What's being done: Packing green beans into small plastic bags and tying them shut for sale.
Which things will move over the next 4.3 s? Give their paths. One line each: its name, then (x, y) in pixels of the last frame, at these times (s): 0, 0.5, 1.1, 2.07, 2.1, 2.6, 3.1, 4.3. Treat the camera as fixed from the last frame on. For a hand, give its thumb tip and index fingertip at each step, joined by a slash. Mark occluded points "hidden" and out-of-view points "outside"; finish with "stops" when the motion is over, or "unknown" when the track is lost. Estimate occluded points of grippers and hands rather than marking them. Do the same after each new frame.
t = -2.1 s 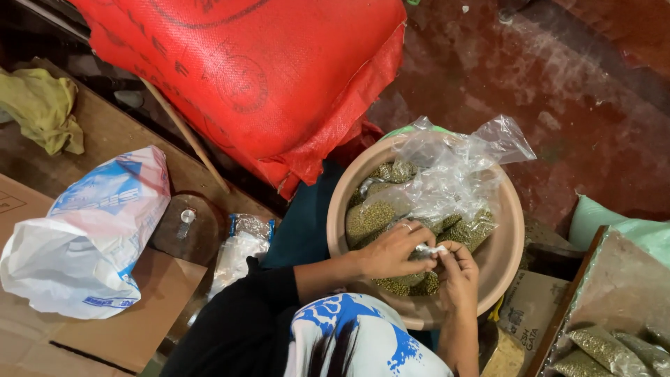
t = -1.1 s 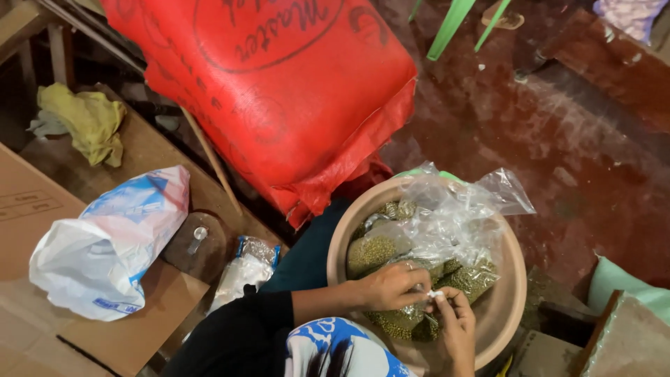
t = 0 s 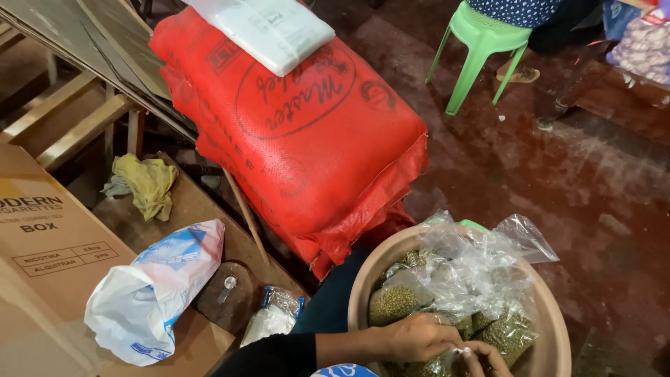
left hand: (452, 347)/(462, 347) (459, 359)/(465, 344) (456, 357)/(469, 362) (460, 352)/(466, 344) (459, 352)/(465, 346) (452, 353)/(456, 352) (455, 355)/(458, 340) (463, 357)/(466, 357)
right hand: (465, 350)/(462, 348) (469, 349)/(468, 346) (472, 358)/(467, 360) (481, 340)/(477, 341) (482, 334)/(478, 335) (476, 357)/(471, 353) (481, 371)/(481, 365) (467, 351)/(468, 339)

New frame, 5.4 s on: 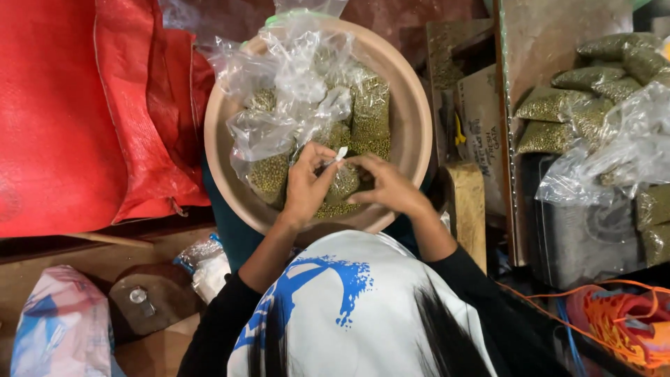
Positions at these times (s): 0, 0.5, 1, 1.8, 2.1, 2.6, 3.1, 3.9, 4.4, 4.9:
small plastic bag of green beans: (341, 182) (337, 187) (336, 203) (347, 208) (349, 205) (352, 222) (347, 208) (384, 177) (472, 197) (627, 214)
left hand: (339, 161)/(332, 153) (322, 161)/(316, 153) (319, 170)/(313, 163) (357, 204)/(332, 169) (348, 189)/(337, 185) (353, 189)/(347, 189) (341, 174)/(341, 168) (395, 180)/(383, 138) (496, 173)/(491, 153) (485, 178)/(481, 169)
right hand: (348, 204)/(346, 162) (334, 208)/(337, 172) (332, 215)/(330, 192) (347, 237)/(352, 202) (340, 234)/(350, 201) (350, 190)/(348, 187) (362, 168)/(360, 169) (393, 219)/(403, 179) (492, 222)/(494, 214) (643, 230)/(630, 234)

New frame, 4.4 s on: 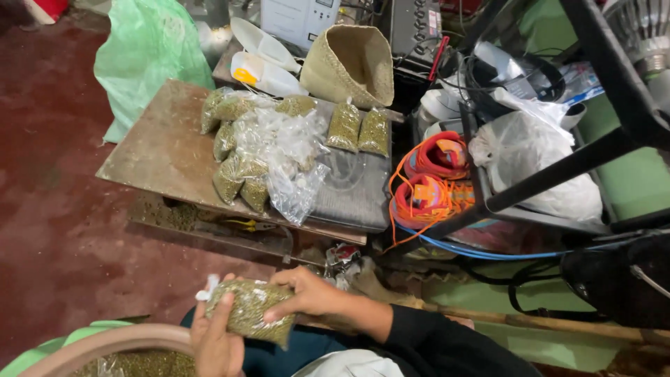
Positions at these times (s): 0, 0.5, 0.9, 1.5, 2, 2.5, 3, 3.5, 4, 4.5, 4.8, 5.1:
small plastic bag of green beans: (251, 309) (322, 178) (340, 173) (369, 125) (368, 127) (371, 120) (366, 157) stops
left hand: (226, 295)/(216, 277) (226, 305)/(230, 287) (221, 311)/(224, 303) (218, 316)/(220, 310) (223, 321)/(223, 308) (222, 327)/(222, 314) outside outside outside outside outside outside
right hand: (268, 319)/(269, 304) (331, 183)/(335, 188) (349, 176)/(352, 183) (378, 128)/(379, 131) (371, 124)/(384, 109) (354, 127)/(370, 109) (246, 178)/(240, 165) outside outside outside outside outside

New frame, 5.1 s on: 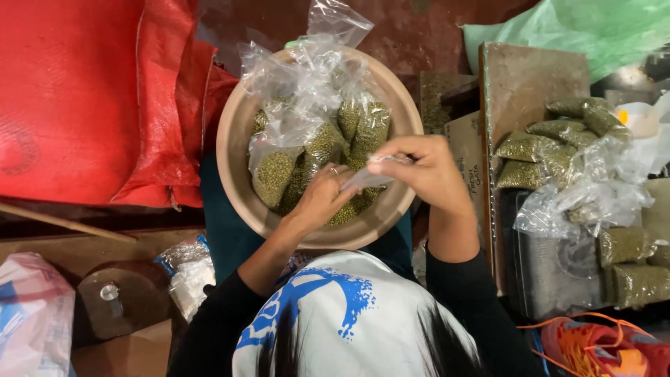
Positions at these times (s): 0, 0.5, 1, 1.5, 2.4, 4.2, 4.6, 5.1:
small plastic bag of green beans: (341, 201) (341, 199) (346, 200) (344, 200) (345, 184) (320, 230) (341, 311) (320, 300)
left hand: (360, 191)/(360, 180) (355, 198)/(360, 192) (367, 193)/(364, 200) (365, 192)/(358, 189) (335, 149)/(359, 163) (307, 193)/(327, 199) (320, 244)/(328, 282) (351, 290)/(348, 325)
right hand: (365, 168)/(367, 159) (451, 138)/(456, 112) (385, 169)/(381, 166) (397, 169)/(401, 163) (329, 219)/(352, 155) (334, 273)/(321, 261) (330, 318)/(335, 298) (333, 252)/(336, 240)

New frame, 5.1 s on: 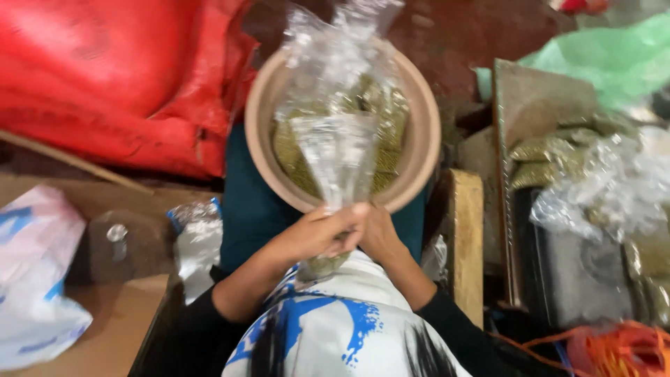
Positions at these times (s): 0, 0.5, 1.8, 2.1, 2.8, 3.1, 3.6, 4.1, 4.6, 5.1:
small plastic bag of green beans: (325, 257) (325, 244) (342, 202) (353, 199) (344, 201) (344, 196) (341, 192) (332, 199) (341, 197) (348, 195)
left hand: (360, 203)/(352, 248) (379, 203)/(359, 236) (383, 178)/(369, 196) (381, 181)/(372, 195) (367, 177)/(371, 190) (370, 181)/(369, 185) (360, 175)/(365, 174) (349, 180)/(353, 179) (359, 187)/(353, 183) (365, 203)/(361, 202)
right hand: (341, 230)/(345, 218) (377, 206)/(366, 187) (404, 143)/(401, 151) (422, 181)/(427, 108) (396, 177)/(357, 164) (394, 173)/(391, 172) (378, 189)/(373, 199) (314, 197)/(302, 203) (369, 181)/(364, 182) (358, 196)/(342, 179)

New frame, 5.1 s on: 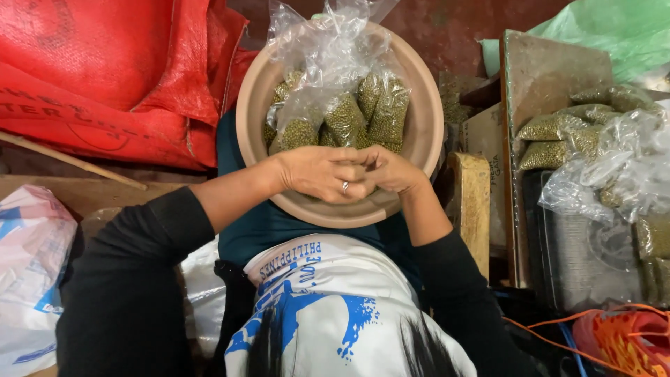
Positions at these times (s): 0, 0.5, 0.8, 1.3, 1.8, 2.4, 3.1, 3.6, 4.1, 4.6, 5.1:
small plastic bag of green beans: (343, 182) (351, 193) (354, 193) (353, 188) (355, 191) (353, 191) (338, 188) (342, 191) (347, 192) stops
left hand: (361, 191)/(357, 189) (355, 183)/(356, 175) (357, 175)/(357, 172) (352, 165)/(356, 163) (356, 170)/(358, 165) (363, 174)/(362, 171) (350, 162)/(353, 160) (359, 185)/(363, 155) (358, 174)/(366, 164) (365, 173)/(365, 170) (358, 175)/(359, 175)
right hand: (354, 182)/(337, 165) (359, 170)/(359, 170) (362, 168)/(364, 168) (359, 172)/(359, 166) (359, 173)/(382, 147) (366, 169)/(384, 152) (358, 166)/(350, 161) (361, 166)/(361, 166) (361, 165)/(360, 167) (368, 164)/(365, 164) (368, 163)/(367, 160)

